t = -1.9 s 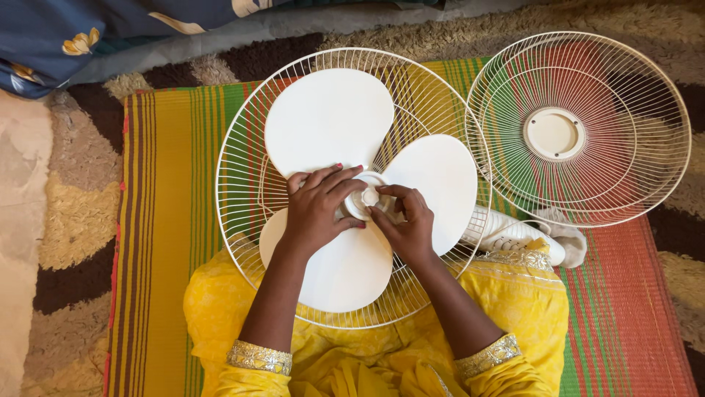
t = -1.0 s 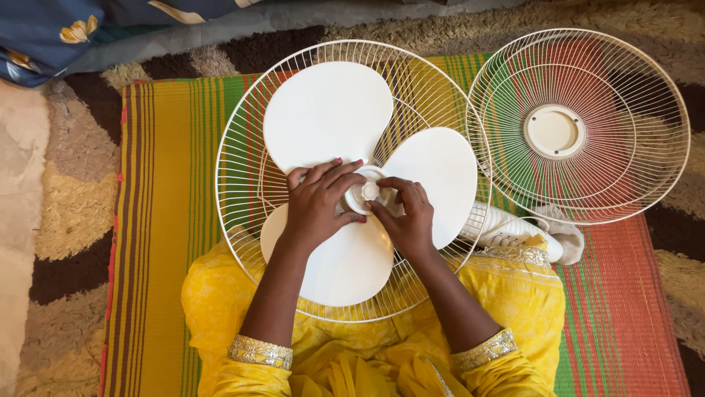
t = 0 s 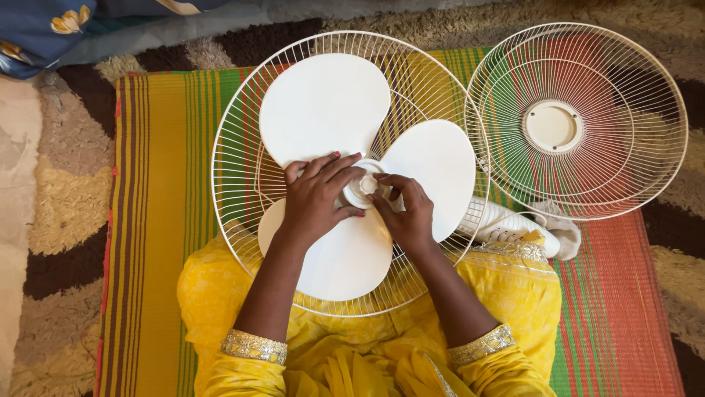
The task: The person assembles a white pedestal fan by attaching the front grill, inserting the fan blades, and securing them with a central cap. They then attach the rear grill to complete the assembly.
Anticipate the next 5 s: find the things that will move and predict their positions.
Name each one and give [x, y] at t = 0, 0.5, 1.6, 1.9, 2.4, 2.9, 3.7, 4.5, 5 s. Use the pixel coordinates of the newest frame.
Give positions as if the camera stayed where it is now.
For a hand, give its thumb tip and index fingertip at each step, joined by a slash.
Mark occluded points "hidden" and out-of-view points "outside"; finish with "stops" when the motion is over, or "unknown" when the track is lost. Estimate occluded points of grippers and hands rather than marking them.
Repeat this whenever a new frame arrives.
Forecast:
left hand: [363, 215]/[360, 172] [363, 214]/[361, 173] [372, 214]/[362, 150] [378, 223]/[333, 178] [366, 231]/[337, 169] [358, 224]/[350, 168] [347, 198]/[361, 159] [353, 218]/[346, 163] [380, 221]/[352, 165]

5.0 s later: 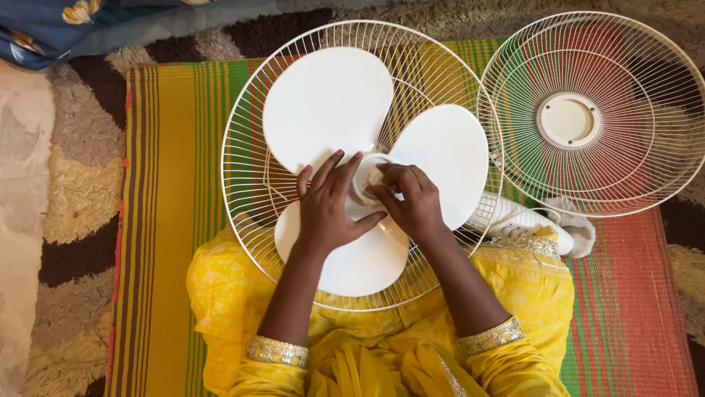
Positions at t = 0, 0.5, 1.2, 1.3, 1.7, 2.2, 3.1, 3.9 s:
left hand: [385, 213]/[358, 156] [378, 211]/[366, 144] [379, 223]/[379, 153] [379, 225]/[382, 156] [378, 228]/[385, 156] [386, 225]/[380, 149] [381, 227]/[388, 157] [372, 205]/[341, 161]
right hand: [373, 187]/[389, 181] [369, 188]/[393, 170] [367, 190]/[393, 180] [368, 192]/[393, 183] [374, 197]/[395, 184] [369, 181]/[396, 174] [374, 192]/[394, 179] [357, 177]/[392, 172]

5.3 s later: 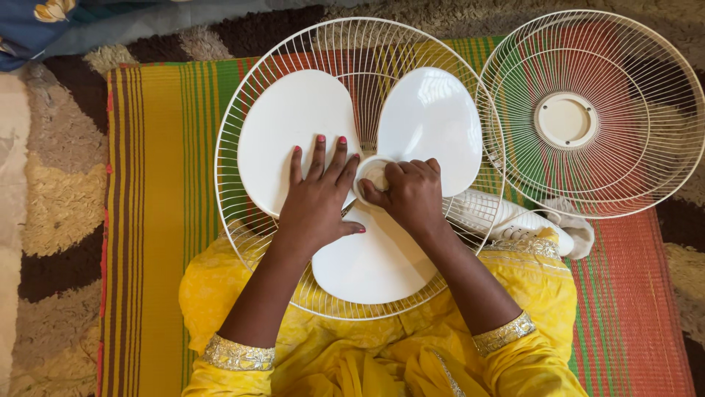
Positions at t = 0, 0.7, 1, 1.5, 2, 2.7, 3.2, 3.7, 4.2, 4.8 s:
left hand: [358, 231]/[354, 156] [378, 224]/[346, 160] [371, 202]/[346, 157] [370, 208]/[352, 157] [368, 209]/[354, 157] [372, 202]/[341, 167] [380, 202]/[341, 171] [383, 205]/[343, 172] [378, 209]/[346, 168] [376, 215]/[354, 162]

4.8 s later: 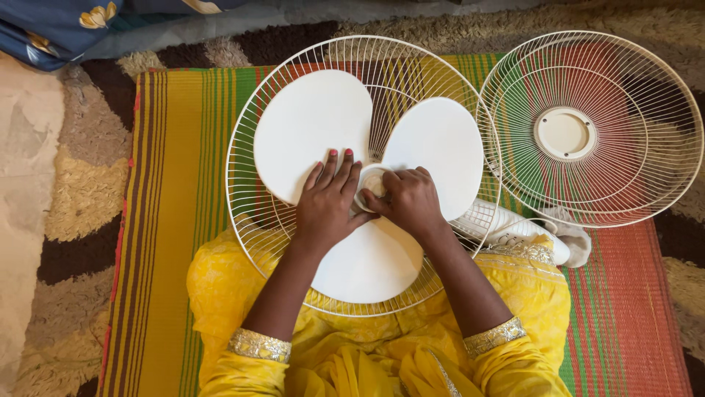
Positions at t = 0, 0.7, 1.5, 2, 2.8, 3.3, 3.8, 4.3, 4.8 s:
white three-blade fan propeller: [373, 186] [373, 188] [373, 182] [368, 183] [364, 167] [364, 167] [364, 161] [368, 162] [373, 166]
white fan body with rear grill: [363, 176] [363, 176] [363, 176] [363, 176] [345, 156] [343, 157] [342, 154] [350, 155] [364, 152]
left hand: [376, 214]/[356, 163] [361, 218]/[371, 159] [364, 211]/[365, 151] [365, 216]/[356, 156] [388, 166]/[389, 148] [385, 165]/[385, 144] [378, 146]/[373, 133] [381, 148]/[374, 136] [389, 158]/[381, 142]
right hand: [364, 195]/[390, 193] [366, 194]/[387, 193] [370, 198]/[394, 175] [440, 154]/[465, 124] [439, 164]/[465, 143] [482, 152]/[488, 134] [480, 173]/[486, 159] [481, 179]/[488, 166] [497, 179]/[496, 175]

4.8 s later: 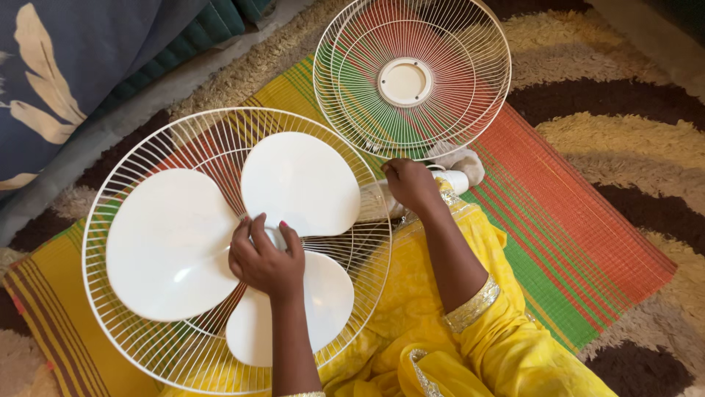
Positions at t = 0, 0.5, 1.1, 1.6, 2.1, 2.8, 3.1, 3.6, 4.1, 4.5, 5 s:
white three-blade fan propeller: [268, 241] [273, 241] [275, 237] [274, 235] [271, 231] [270, 226] [268, 227] stops
round wire front grill with centre disc: [405, 83] [412, 87] [430, 57] [427, 54] [422, 57] [440, 58] [435, 62] [456, 75] [472, 86] stops
white plastic rim ring with clasp: [411, 75] [411, 75] [411, 75] [432, 66] [412, 56] [401, 35] [376, 44] [346, 51] [357, 63] [406, 31] [298, 99]
right hand: [386, 169]/[384, 165] [399, 168]/[390, 156] [424, 131]/[427, 127] [396, 167]/[401, 150] [389, 130]/[395, 129] [406, 128]/[419, 145] [367, 154]/[380, 164] [347, 179]/[358, 176] [351, 131]/[350, 131] [442, 95]/[431, 94] [336, 172]/[332, 161]

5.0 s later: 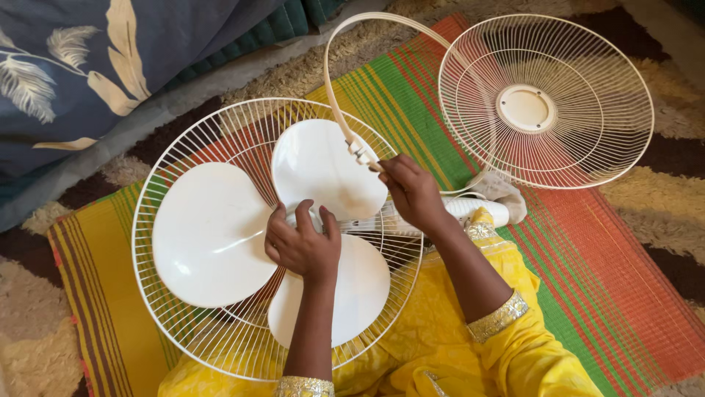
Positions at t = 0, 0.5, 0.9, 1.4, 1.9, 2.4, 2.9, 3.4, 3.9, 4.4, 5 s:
white three-blade fan propeller: [304, 224] [296, 234] [297, 247] stops
white plastic rim ring with clasp: [408, 104] [302, 195] [311, 194] [307, 194] [303, 196] [293, 202] [281, 232] [284, 225] [281, 180] [282, 194] [280, 206]
left hand: [317, 207]/[305, 203] [308, 223]/[289, 206] [250, 297]/[255, 276] [271, 297]/[271, 279] [275, 294]/[278, 272] [224, 325]/[229, 297] [152, 364]/[162, 333] [183, 322]/[149, 310] [166, 261]/[133, 239] [147, 250]/[129, 232] [138, 260]/[125, 245]
right hand: [382, 176]/[381, 165] [327, 276]/[318, 267] [309, 311]/[300, 304] [307, 307]/[298, 299] [303, 302]/[299, 295] [353, 253]/[352, 234] [415, 164]/[412, 148] [402, 162]/[405, 147] [412, 142]/[419, 124] [411, 143]/[414, 124] [409, 151]/[410, 131]

